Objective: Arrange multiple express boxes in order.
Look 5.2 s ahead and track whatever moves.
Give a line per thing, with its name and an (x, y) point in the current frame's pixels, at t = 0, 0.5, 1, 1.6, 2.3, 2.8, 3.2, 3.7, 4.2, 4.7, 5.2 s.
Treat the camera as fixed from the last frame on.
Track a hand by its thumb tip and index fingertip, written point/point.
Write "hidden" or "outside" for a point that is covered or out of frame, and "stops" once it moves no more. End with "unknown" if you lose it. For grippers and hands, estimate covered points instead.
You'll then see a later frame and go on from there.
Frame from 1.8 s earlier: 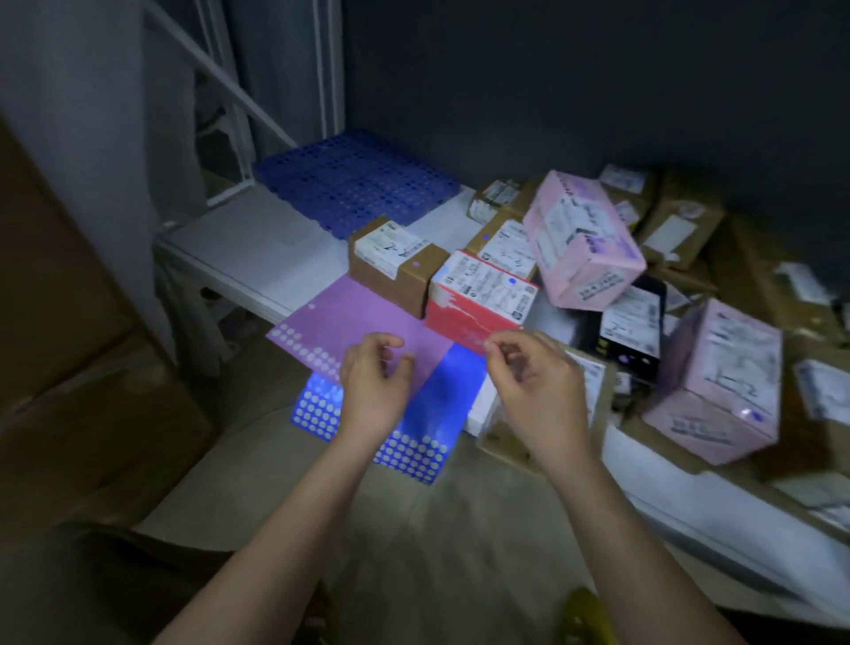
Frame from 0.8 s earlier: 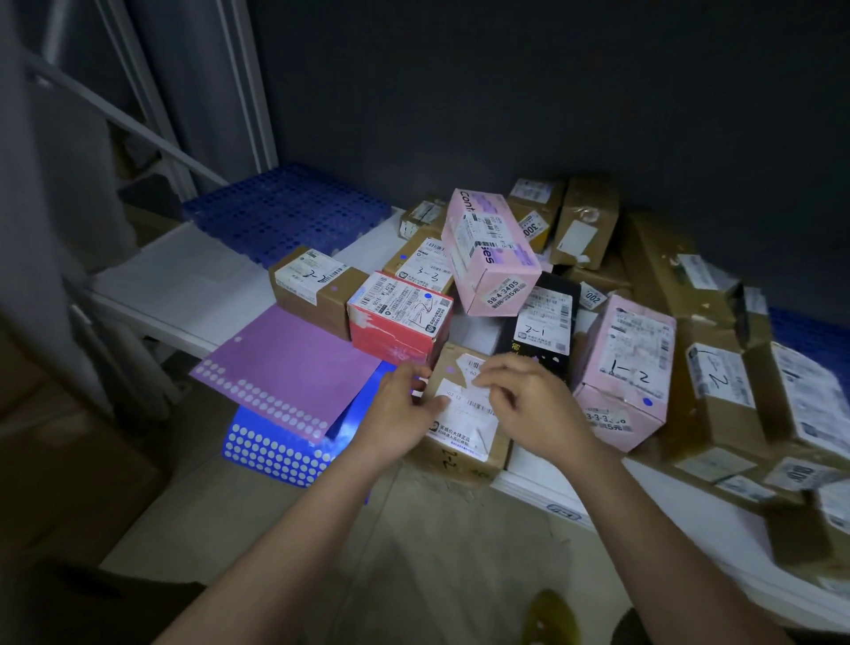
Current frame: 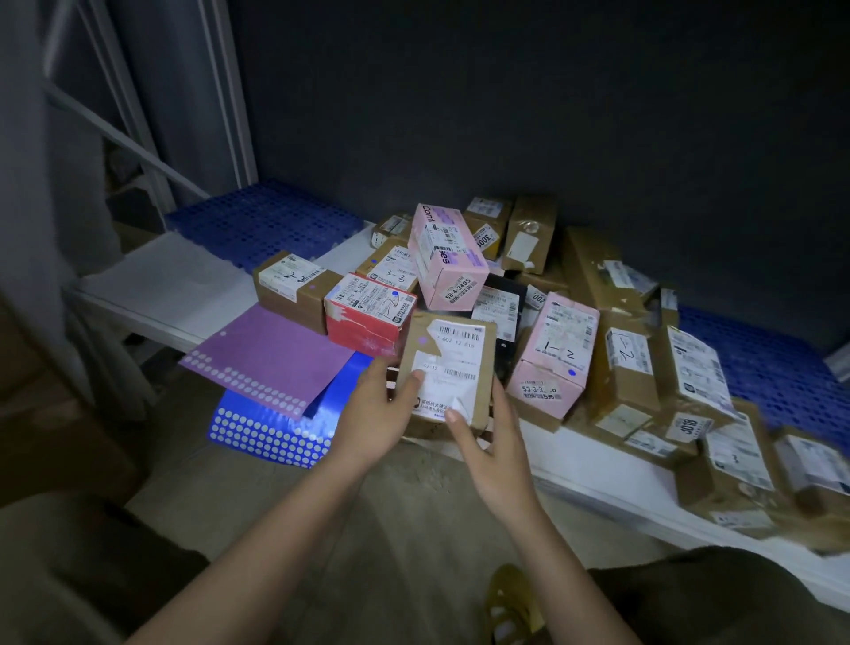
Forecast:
brown cardboard box marked 2-2: (446, 372) (538, 266) (501, 289) (502, 291) stops
long brown cardboard box: (600, 273) (600, 273) (600, 273) (603, 272) (575, 213) (479, 251) (451, 266) (445, 290) (461, 341) (444, 407) (466, 399)
left hand: (419, 368)/(412, 363) (520, 262)/(508, 244) (459, 287)/(452, 250) (548, 263)/(553, 253) (602, 211)/(557, 222) (479, 252)/(460, 245) (450, 265)/(444, 262) (436, 296)/(433, 283) (439, 389)/(432, 322) (403, 410)/(414, 366) (411, 389)/(419, 367)
right hand: (449, 410)/(477, 365) (553, 260)/(564, 254) (519, 274)/(535, 254) (580, 298)/(636, 279) (579, 291)/(651, 233) (528, 309)/(549, 279) (505, 335)/(529, 285) (468, 357)/(502, 292) (497, 368)/(485, 285) (476, 473)/(479, 407) (485, 454)/(485, 409)

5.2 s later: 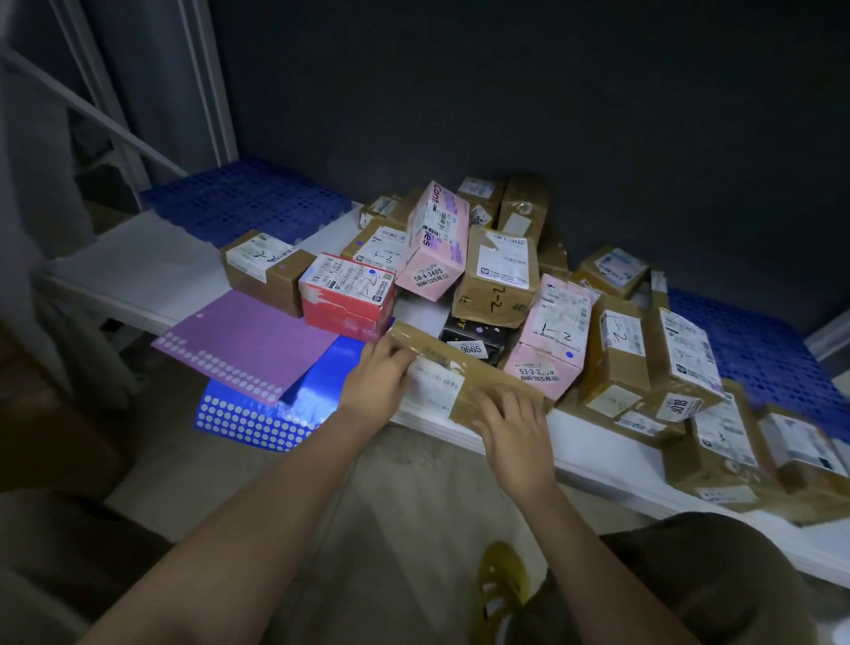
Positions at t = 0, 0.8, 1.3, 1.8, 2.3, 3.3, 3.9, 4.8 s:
purple sticker sheet: (246, 343) (246, 343) (264, 354) (264, 353) (265, 355) (245, 346) stops
left hand: (405, 374)/(412, 351) (207, 359)/(185, 353) (197, 357)/(166, 350) (192, 354)/(155, 339) (194, 351)/(136, 345) (355, 358)/(362, 342) (455, 388)/(460, 348) (475, 368)/(456, 360)
right hand: (479, 437)/(479, 393) (260, 374)/(256, 363) (205, 350)/(206, 352) (202, 346)/(201, 350) (193, 350)/(196, 349) (430, 378)/(424, 378) (512, 405)/(509, 407) (499, 406)/(500, 403)

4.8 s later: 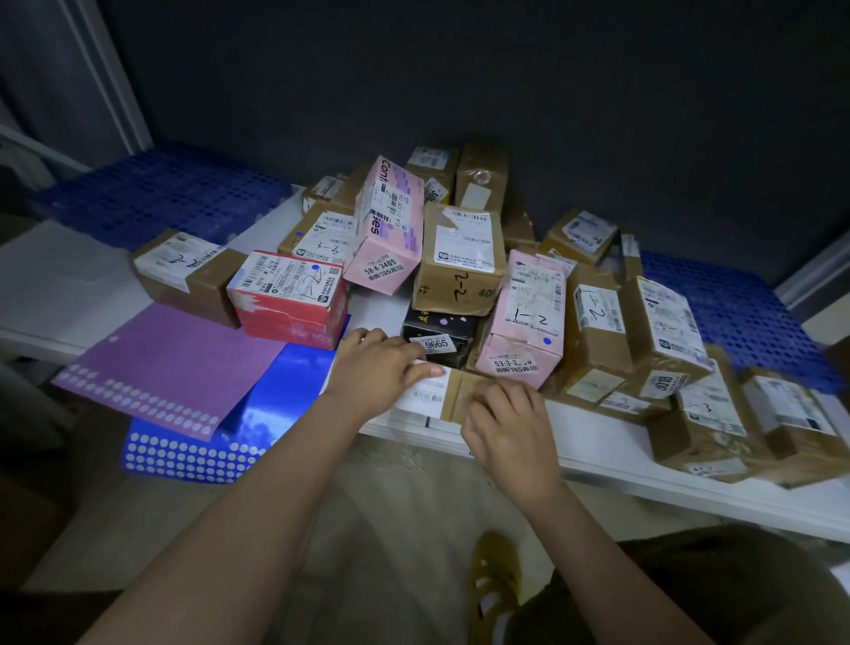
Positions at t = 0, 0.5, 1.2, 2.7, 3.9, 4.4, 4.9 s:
long brown cardboard box: (438, 394) (447, 408) (551, 422) (563, 429) stops
flat brown box with scribbled label: (630, 254) (630, 254) (630, 254) (631, 253) (585, 171) (462, 210) (358, 280)
left hand: (441, 368)/(421, 359) (447, 392)/(431, 369) (508, 432)/(509, 391) (609, 247)/(597, 238) (643, 141)/(586, 170) (448, 231)/(440, 206) (301, 238)/(262, 225)
right hand: (472, 409)/(474, 404) (479, 459)/(489, 399) (609, 465)/(610, 433) (639, 251)/(632, 243) (625, 234)/(639, 174) (500, 248)/(513, 213) (381, 363)/(390, 285)

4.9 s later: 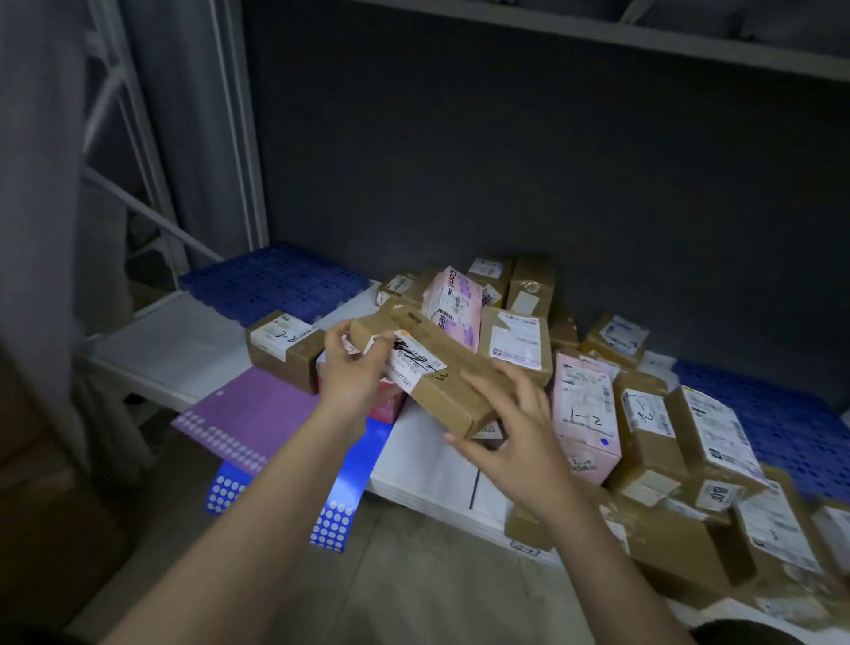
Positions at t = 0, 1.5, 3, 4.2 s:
flat brown box with scribbled label: (428, 366) (438, 462) stops
purple sticker sheet: (246, 419) (246, 419) (279, 424) (257, 417)
left hand: (392, 331)/(364, 318) (247, 446)/(239, 432) (198, 427)/(170, 413) (207, 425)/(185, 410)
right hand: (444, 436)/(456, 373) (319, 462)/(323, 457) (208, 424)/(211, 425) (259, 417)/(255, 414)

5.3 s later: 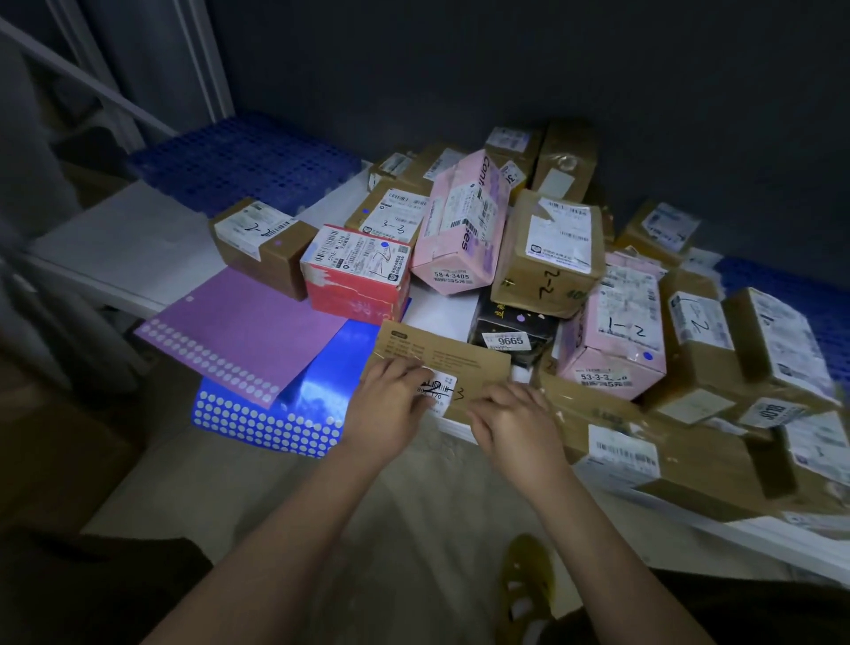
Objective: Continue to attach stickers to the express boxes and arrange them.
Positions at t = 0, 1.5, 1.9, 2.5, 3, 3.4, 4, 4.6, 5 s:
flat brown box with scribbled label: (438, 375) (468, 403) stops
brown box with red-and-white tape: hidden (709, 275) (687, 274) (695, 259) (746, 163) (604, 210) (520, 237) (502, 299) (513, 304)
left hand: (431, 396)/(429, 370) (684, 266)/(672, 253) (665, 254)/(645, 249) (664, 237)/(644, 210) (745, 114)/(673, 33) (531, 151)/(499, 97) (436, 193)/(406, 158) (474, 314)/(474, 273) (494, 344)/(466, 262)
right hand: (477, 420)/(475, 420) (738, 245)/(724, 253) (699, 267)/(702, 273) (726, 255)/(725, 259) (826, 163)/outside (713, 221)/(760, 159) (634, 227)/(724, 180) (508, 356)/(578, 261) (550, 324)/(583, 253)

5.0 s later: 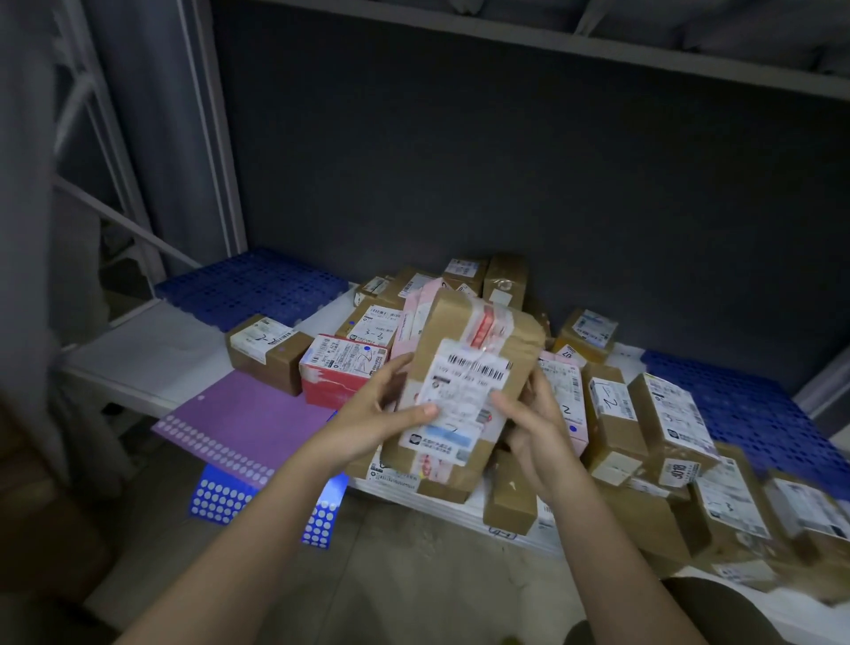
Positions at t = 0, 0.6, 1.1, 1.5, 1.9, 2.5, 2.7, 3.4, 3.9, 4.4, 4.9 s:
brown box with red-and-white tape: (461, 388) (409, 454) (414, 415) stops
blue sticker sheet: (252, 499) (252, 499) (252, 499) (252, 499) (252, 499) (251, 468) (250, 464) (261, 454) stops
left hand: (442, 412)/(424, 358) (392, 439)/(369, 449) (387, 407)/(390, 410) (365, 417)/(367, 415) (250, 487)/(242, 491) (288, 504)/(295, 494) (293, 503)/(296, 495) (294, 498)/(297, 496) stops
right hand: (480, 398)/(504, 350) (409, 519)/(422, 457) (425, 458)/(455, 404) (420, 457)/(438, 410) (315, 509)/(317, 510) (313, 514)/(315, 502) (304, 512)/(302, 501) (307, 504)/(304, 491) (306, 505)/(303, 494) (308, 511)/(328, 499) (311, 509)/(327, 489)

